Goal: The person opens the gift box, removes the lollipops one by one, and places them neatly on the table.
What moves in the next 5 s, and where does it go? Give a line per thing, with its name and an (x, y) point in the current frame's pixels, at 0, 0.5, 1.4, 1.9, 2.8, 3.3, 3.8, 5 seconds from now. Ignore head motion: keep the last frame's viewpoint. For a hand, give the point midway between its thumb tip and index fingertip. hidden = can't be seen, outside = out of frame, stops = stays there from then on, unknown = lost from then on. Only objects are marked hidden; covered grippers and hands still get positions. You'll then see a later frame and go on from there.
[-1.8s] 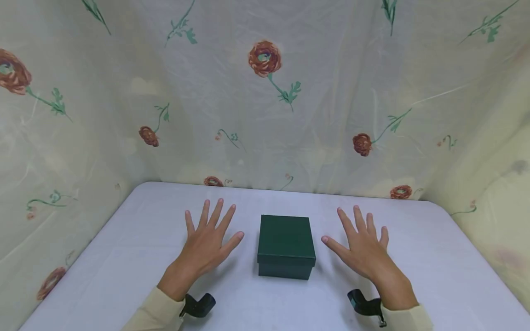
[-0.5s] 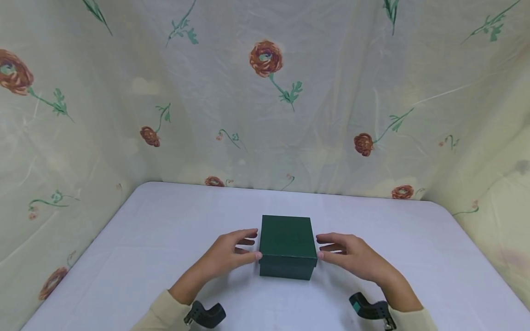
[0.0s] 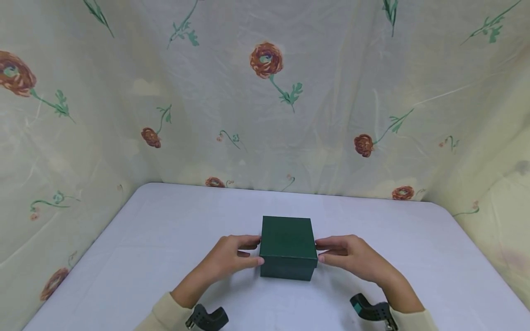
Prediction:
dark green box lid: (288, 239) (288, 239) (288, 234) (274, 216) (226, 189) (211, 188) (204, 206) (198, 236)
left hand: (270, 242) (270, 242) (269, 236) (255, 221) (207, 198) (193, 192) (189, 190) (191, 211)
right hand: (319, 243) (317, 246) (317, 241) (305, 225) (261, 199) (248, 194) (241, 196) (233, 220)

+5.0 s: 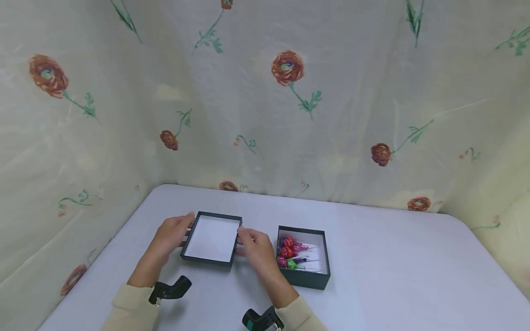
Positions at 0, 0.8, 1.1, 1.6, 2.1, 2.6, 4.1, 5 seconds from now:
left hand: (204, 213) (204, 216) (204, 217) (203, 218) (213, 211) (239, 213) (286, 241) (286, 242)
right hand: (248, 224) (247, 229) (247, 230) (248, 229) (247, 218) (261, 218) (294, 231) (293, 237)

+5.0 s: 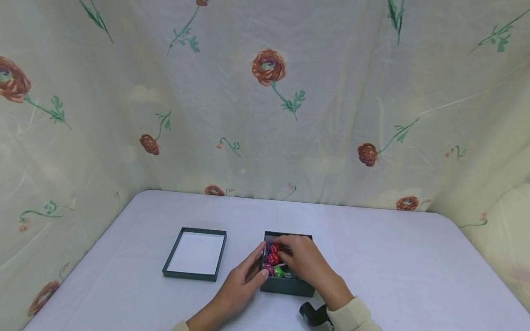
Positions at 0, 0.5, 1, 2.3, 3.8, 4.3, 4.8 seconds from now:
red lollipop: (275, 249) (276, 249) (277, 249) (293, 232) (327, 241) (328, 247) (330, 251)
right hand: (280, 241) (280, 241) (281, 241) (296, 228) (326, 236) (326, 242) (328, 247)

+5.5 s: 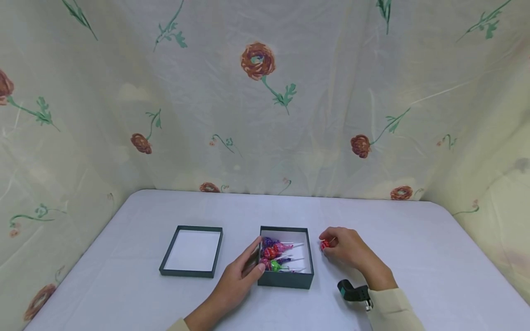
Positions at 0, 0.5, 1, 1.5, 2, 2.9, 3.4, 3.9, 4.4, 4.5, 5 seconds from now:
right hand: (323, 240) (323, 240) (322, 235) (317, 228) (305, 225) (285, 232) (278, 238) (275, 241) (274, 244) stops

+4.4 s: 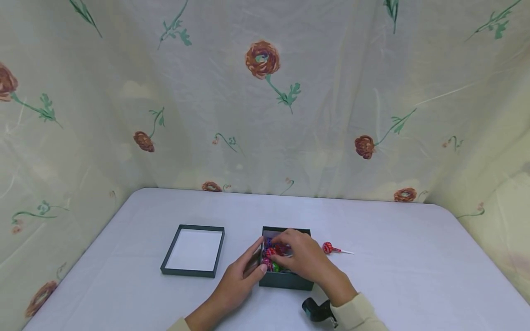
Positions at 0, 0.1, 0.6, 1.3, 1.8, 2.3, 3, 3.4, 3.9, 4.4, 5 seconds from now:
red lollipop: (272, 252) (272, 252) (272, 252) (273, 250) (273, 246) (278, 240) (289, 235) (297, 234) (307, 235) (315, 235) (323, 239)
right hand: (277, 244) (277, 245) (276, 247) (277, 245) (277, 243) (281, 237) (291, 232) (299, 232) (307, 233) (314, 232) (322, 236)

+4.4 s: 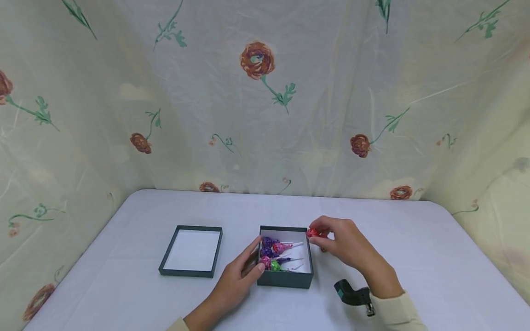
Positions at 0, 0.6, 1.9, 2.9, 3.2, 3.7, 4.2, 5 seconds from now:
red lollipop: (312, 234) (319, 237) (325, 250) stops
right hand: (311, 231) (319, 234) (326, 247) (328, 250) (328, 250) (328, 248) stops

